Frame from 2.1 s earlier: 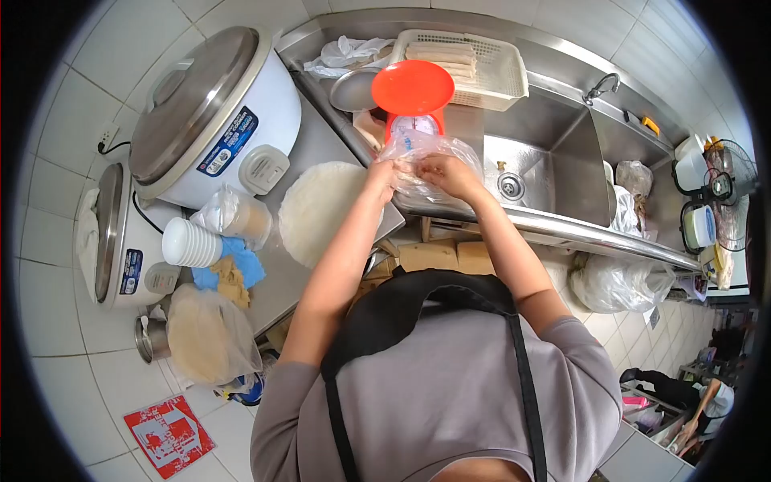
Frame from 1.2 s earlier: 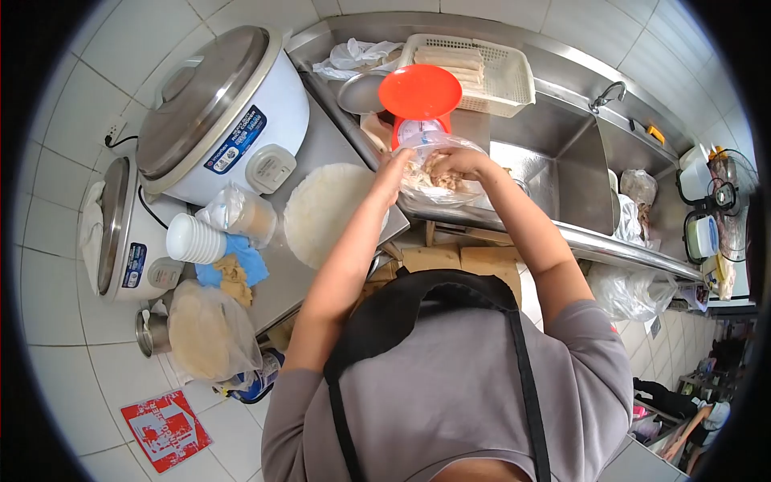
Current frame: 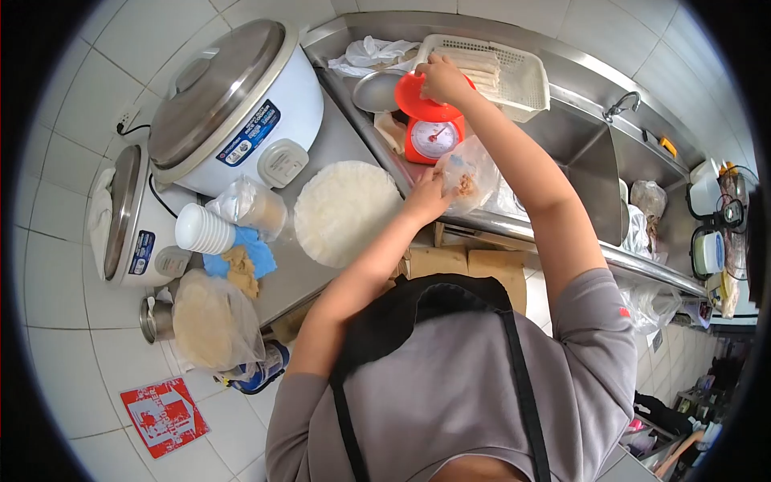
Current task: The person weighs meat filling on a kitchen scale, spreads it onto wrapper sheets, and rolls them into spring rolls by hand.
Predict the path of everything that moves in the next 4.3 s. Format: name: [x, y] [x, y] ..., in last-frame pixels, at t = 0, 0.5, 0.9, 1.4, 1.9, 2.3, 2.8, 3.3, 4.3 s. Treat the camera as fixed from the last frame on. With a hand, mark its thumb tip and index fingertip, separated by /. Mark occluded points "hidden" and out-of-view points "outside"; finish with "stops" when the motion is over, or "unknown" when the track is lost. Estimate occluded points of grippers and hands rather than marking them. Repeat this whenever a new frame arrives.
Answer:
portion of meat filling: [428, 88] [436, 88] [431, 87] [434, 90] [434, 88] [433, 88] [433, 88] [435, 90] [341, 211]
left hand: [457, 191]/[443, 174] [456, 189]/[445, 151] [447, 191]/[438, 157] [447, 193]/[439, 159] [446, 189]/[438, 157] [443, 188]/[434, 156] [444, 184]/[438, 154] [410, 198]/[398, 166] [336, 216]/[330, 206]
right hand: [425, 93]/[416, 74] [440, 88]/[440, 75] [436, 100]/[440, 88] [446, 76]/[448, 75] [444, 100]/[450, 91] [453, 90]/[456, 87] [458, 180]/[455, 176] [433, 79]/[434, 68] [346, 214]/[334, 207]

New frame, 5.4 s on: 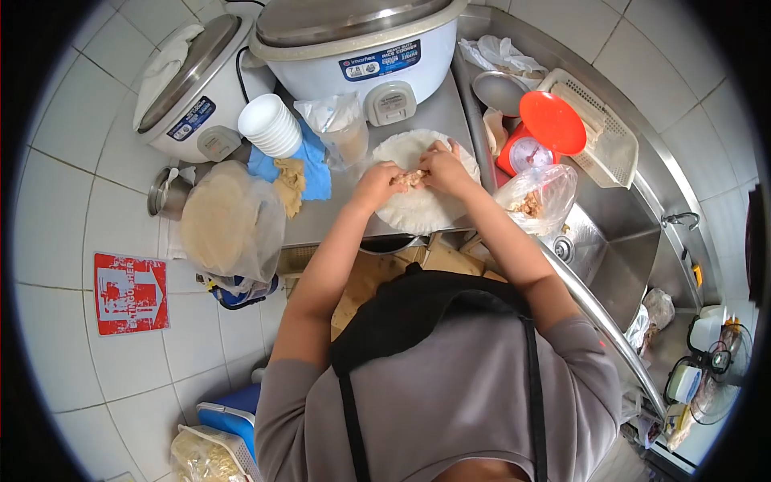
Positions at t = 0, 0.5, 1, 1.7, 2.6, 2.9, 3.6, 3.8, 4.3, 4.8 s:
portion of meat filling: [413, 180] [403, 179] [394, 183] [424, 175] [441, 172] [447, 172] [445, 173] [442, 172] [419, 177] [401, 181]
left hand: [405, 194]/[404, 174] [393, 192]/[394, 176] [385, 181]/[386, 172] [422, 180]/[420, 171] [444, 177]/[444, 171] [453, 175]/[451, 167] [443, 186]/[441, 170] [438, 188]/[434, 171] [414, 191]/[407, 176] [388, 189]/[383, 176]
right hand: [421, 189]/[418, 174] [411, 189]/[410, 174] [393, 190]/[393, 180] [421, 187]/[424, 175] [448, 184]/[447, 165] [452, 184]/[451, 165] [461, 182]/[458, 167] [461, 181]/[459, 166] [426, 185]/[419, 172] [394, 191]/[394, 181]

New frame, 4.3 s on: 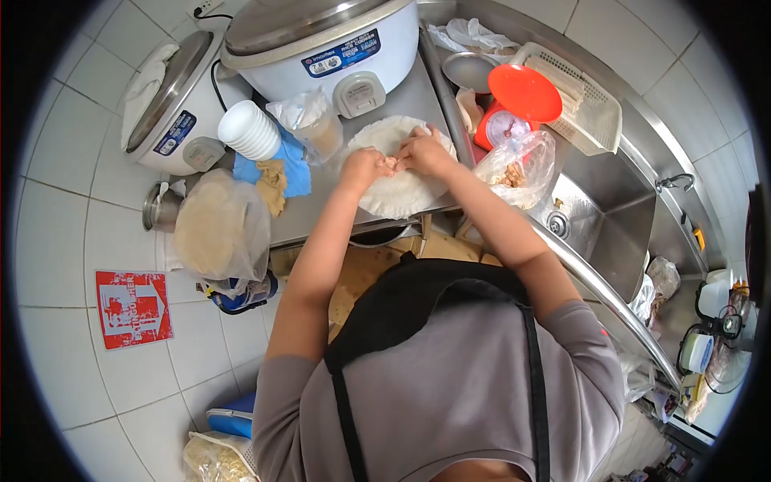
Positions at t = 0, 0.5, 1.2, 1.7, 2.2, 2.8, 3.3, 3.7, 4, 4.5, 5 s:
portion of meat filling: [395, 163] [378, 169] [395, 164] [397, 163] [396, 163] hidden hidden hidden hidden hidden hidden
round white spring roll wrapper: [400, 170] [400, 170] [400, 170] [398, 165] [395, 151] [394, 158] [399, 152] [397, 156] [396, 154] [392, 162] [394, 163]
left hand: [391, 176]/[383, 163] [366, 178]/[360, 166] [371, 178]/[370, 160] [396, 220]/[396, 195] [384, 183]/[381, 178] [365, 157]/[360, 153] [374, 141]/[371, 133] [373, 142]/[373, 138] [365, 134]/[374, 137] [378, 134]/[386, 144] [381, 140]/[383, 143]
right hand: [402, 169]/[395, 157] [371, 178]/[370, 169] [423, 167]/[420, 152] [442, 160]/[439, 147] [439, 176]/[433, 160] [429, 136]/[424, 131] [375, 174]/[372, 169] [358, 195]/[356, 184] [364, 196]/[359, 187] [403, 184]/[398, 169] [417, 177]/[411, 166]

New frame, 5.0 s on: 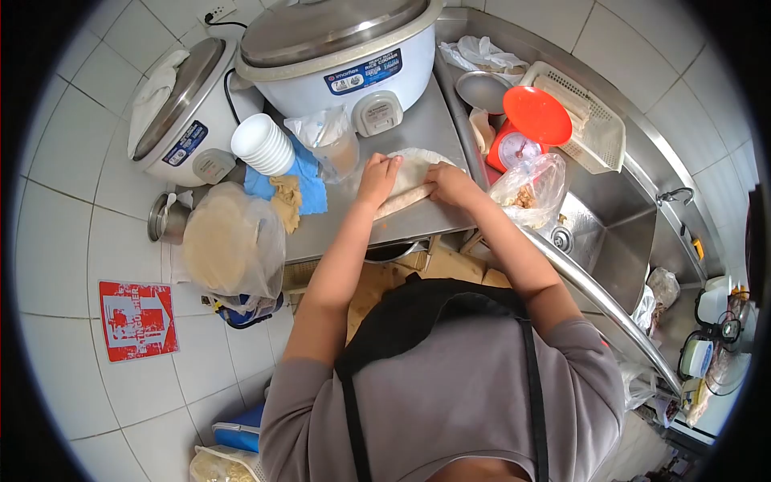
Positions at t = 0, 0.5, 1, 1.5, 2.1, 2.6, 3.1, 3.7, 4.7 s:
left hand: [399, 160]/[400, 163] [408, 214]/[403, 195] [403, 218]/[397, 200] [374, 212]/[372, 205] [396, 204]/[395, 190] [392, 196]/[391, 182] [374, 207]/[363, 191] [374, 208]/[356, 196] [361, 189]/[356, 190]
right hand: [433, 197]/[428, 186] [427, 203]/[423, 193] [419, 212]/[412, 197] [441, 189]/[437, 187] [412, 187]/[409, 188] [461, 100]/[467, 103] [391, 171]/[405, 175] [382, 184]/[396, 166] [380, 189]/[388, 180]

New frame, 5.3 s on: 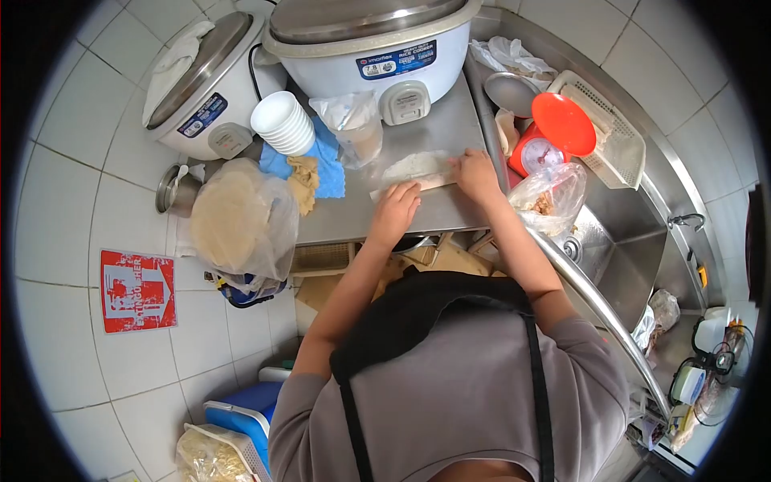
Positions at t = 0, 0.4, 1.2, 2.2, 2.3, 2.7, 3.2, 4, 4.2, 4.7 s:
round white spring roll wrapper: [423, 176] [425, 175] [429, 177] [423, 159] [422, 156] [433, 166] [454, 137] [442, 207] [420, 200] [398, 213]
left hand: [419, 200]/[420, 187] [420, 190]/[417, 175] [425, 197]/[425, 180] [422, 167]/[417, 154] [423, 167]/[417, 154] [428, 177]/[427, 156] [481, 118]/[468, 112] [478, 205]/[468, 195] [457, 194]/[445, 191] [437, 184]/[425, 182]
right hand: [451, 162]/[459, 164] [433, 171]/[432, 169] [439, 182]/[433, 173] [422, 156]/[422, 153] [423, 153]/[423, 149] [453, 171]/[441, 146] [492, 130]/[488, 109] [482, 182]/[455, 178] [462, 179]/[440, 184] [406, 165]/[397, 156]

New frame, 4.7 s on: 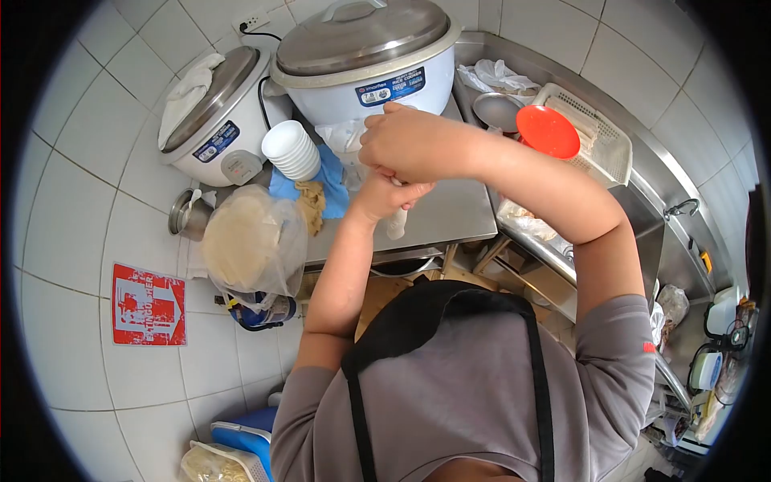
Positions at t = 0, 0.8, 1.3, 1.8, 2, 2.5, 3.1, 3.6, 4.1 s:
round white spring roll wrapper: [396, 213] [373, 185] [387, 230] [392, 176] [395, 186] [405, 218] [409, 224] [396, 185] [393, 177]
left hand: [428, 186]/[418, 185] [308, 121]/[326, 152] [381, 197]/[413, 207] [415, 159]/[413, 156] [416, 159]/[414, 162] [437, 223]/[421, 214] [443, 217]/[426, 214] [416, 151]/[407, 152] [371, 122]/[376, 153]
right hand: [400, 171]/[393, 164] [394, 212]/[383, 200] [406, 181]/[387, 182] [408, 174]/[403, 153] [400, 182]/[396, 162] [429, 192]/[403, 192] [428, 196]/[420, 194] [396, 166]/[399, 155] [405, 144]/[398, 135]

